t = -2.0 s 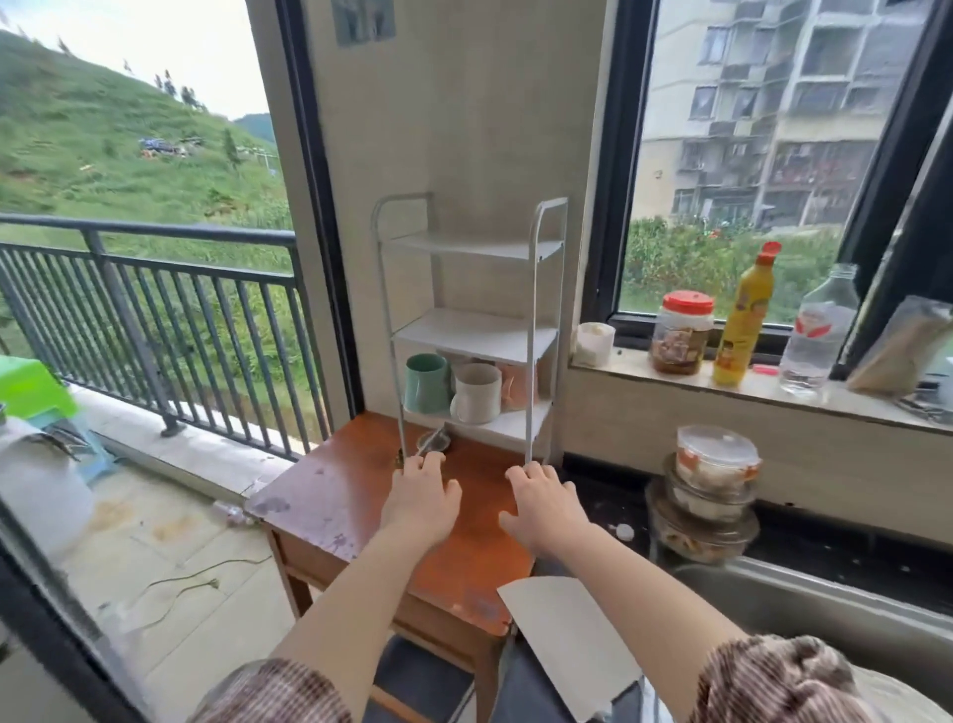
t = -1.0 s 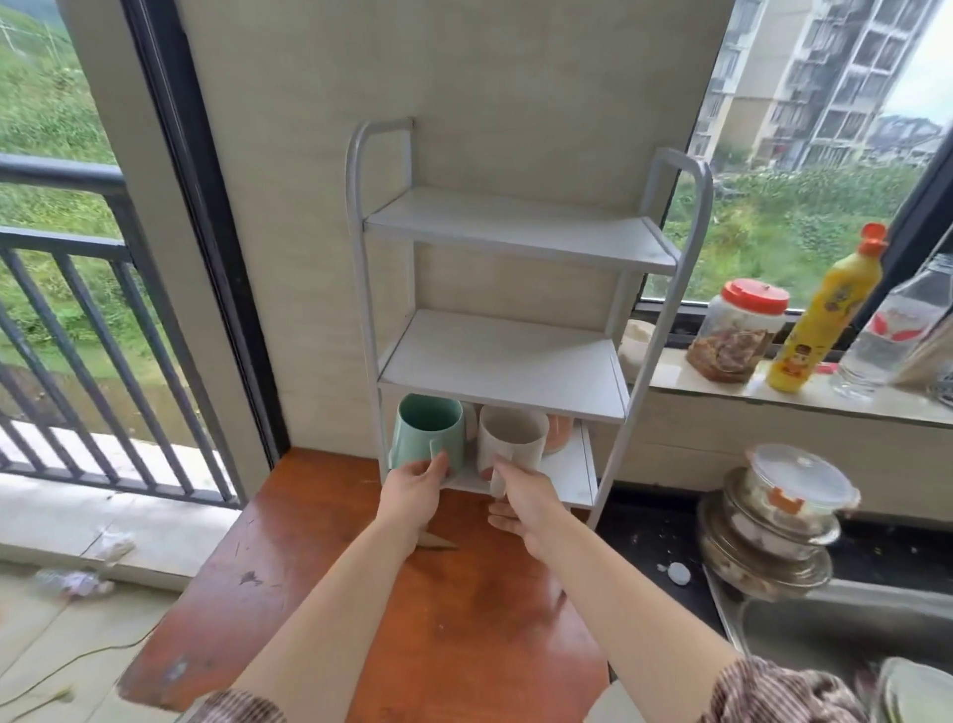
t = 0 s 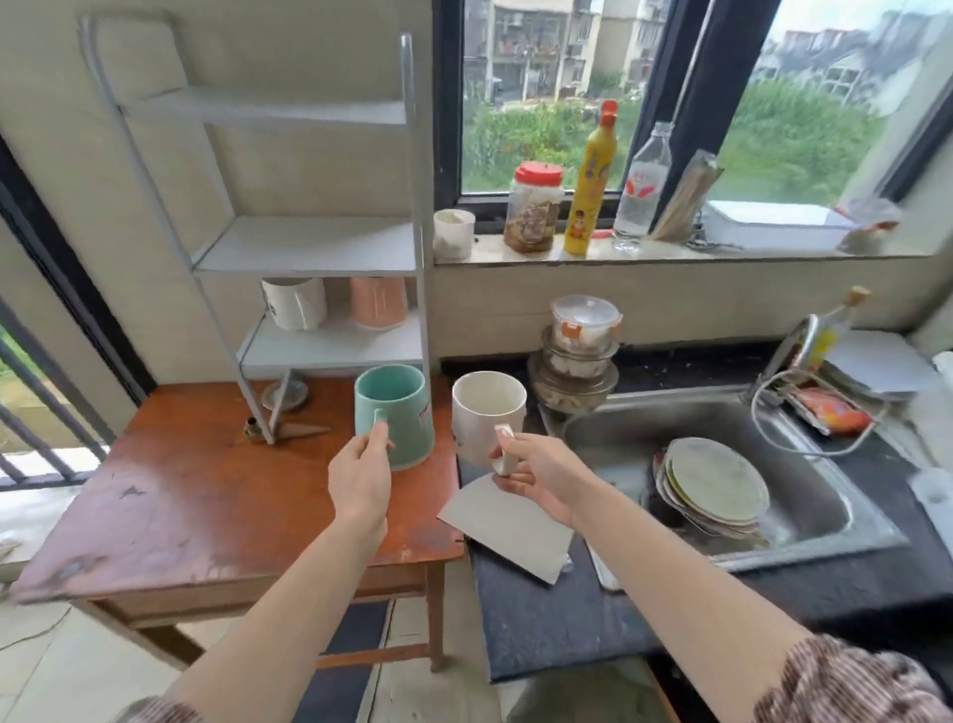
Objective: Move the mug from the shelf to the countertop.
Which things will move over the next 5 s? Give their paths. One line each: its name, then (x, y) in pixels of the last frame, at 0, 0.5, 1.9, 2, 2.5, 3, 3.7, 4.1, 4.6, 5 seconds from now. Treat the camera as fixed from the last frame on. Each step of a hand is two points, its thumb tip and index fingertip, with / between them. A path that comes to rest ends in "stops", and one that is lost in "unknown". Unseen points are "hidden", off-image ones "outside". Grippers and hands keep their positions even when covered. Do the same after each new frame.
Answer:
mint green mug: (393, 414) (733, 571) outside outside outside outside outside outside outside hidden
white mug: (488, 417) (885, 626) outside hidden hidden outside outside outside outside hidden
left hand: (379, 423)/(394, 448) (712, 563)/(728, 602) outside outside outside outside outside outside outside outside
right hand: (495, 434)/(488, 455) (905, 661)/(898, 692) outside unknown

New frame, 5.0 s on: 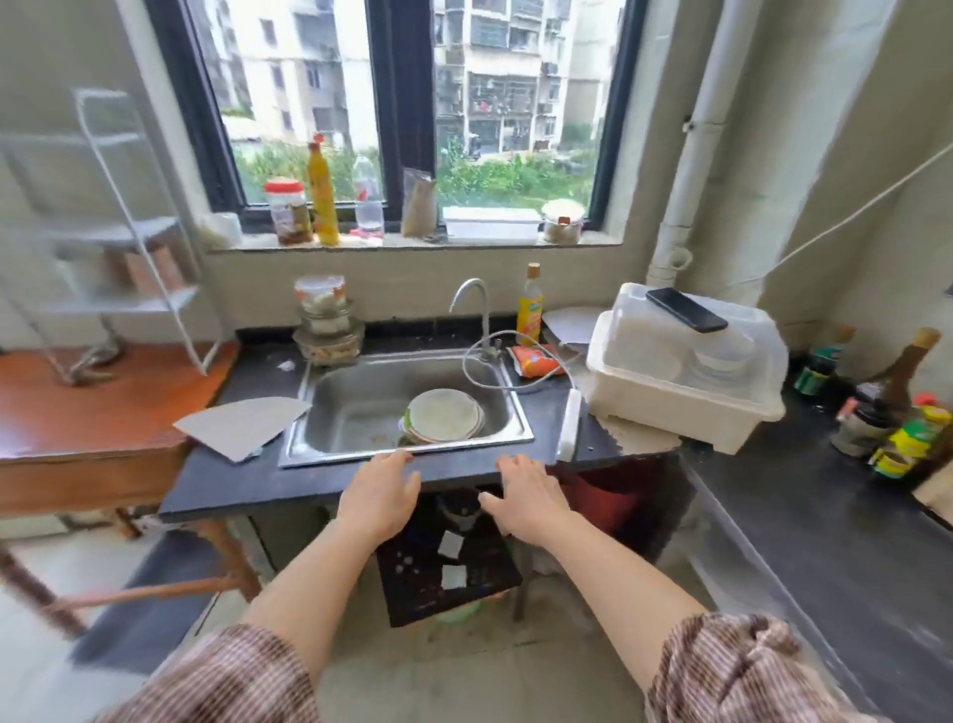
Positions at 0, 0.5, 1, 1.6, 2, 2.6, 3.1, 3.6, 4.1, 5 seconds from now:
white mug: (89, 274) (89, 274) (89, 274) (89, 274) (70, 285) (64, 286) (53, 291) (112, 315) (287, 418) (832, 719)
pink mug: (155, 270) (155, 270) (155, 270) (155, 270) (139, 288) (139, 295) (126, 301) (178, 339) (329, 455) outside
left hand: (417, 469)/(408, 452) (195, 382)/(191, 371) (60, 311)/(55, 308) (50, 278)/(52, 278) (66, 267)/(82, 279) (28, 259)/(43, 298) (19, 268)/(24, 292) (70, 296)/(74, 316) (249, 400)/(256, 419) (808, 683)/(797, 709)
right hand: (481, 489)/(499, 464) (255, 387)/(271, 365) (117, 319)/(135, 305) (95, 285)/(124, 267) (110, 274)/(115, 274) (110, 265)/(119, 301) (95, 277)/(105, 299) (153, 316)/(154, 336) (309, 436)/(304, 459) outside

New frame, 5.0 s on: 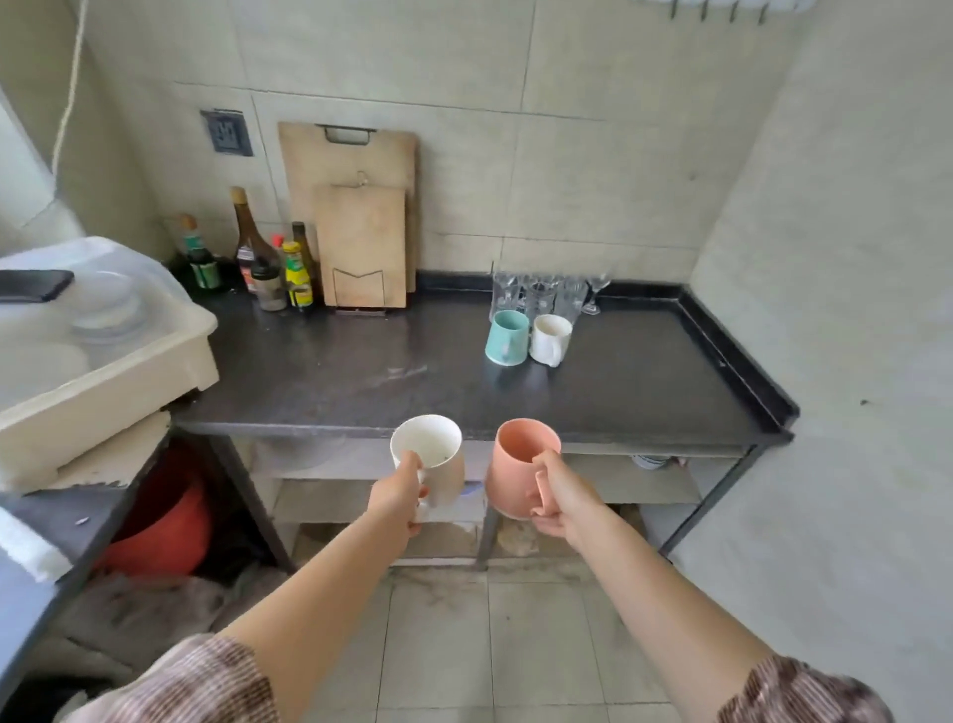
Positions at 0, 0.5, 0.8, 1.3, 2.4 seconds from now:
white mug: (429, 459) (545, 388) (587, 359) (596, 338) (597, 337)
pink mug: (521, 468) (612, 389) (640, 359) (636, 341) (637, 341)
left hand: (410, 460)/(418, 476) (533, 379)/(536, 400) (578, 352)/(582, 368) (596, 342)/(605, 346) (602, 340)/(596, 358)
right hand: (533, 461)/(528, 481) (623, 382)/(623, 395) (654, 346)/(655, 364) (650, 331)/(651, 349) (643, 334)/(650, 353)

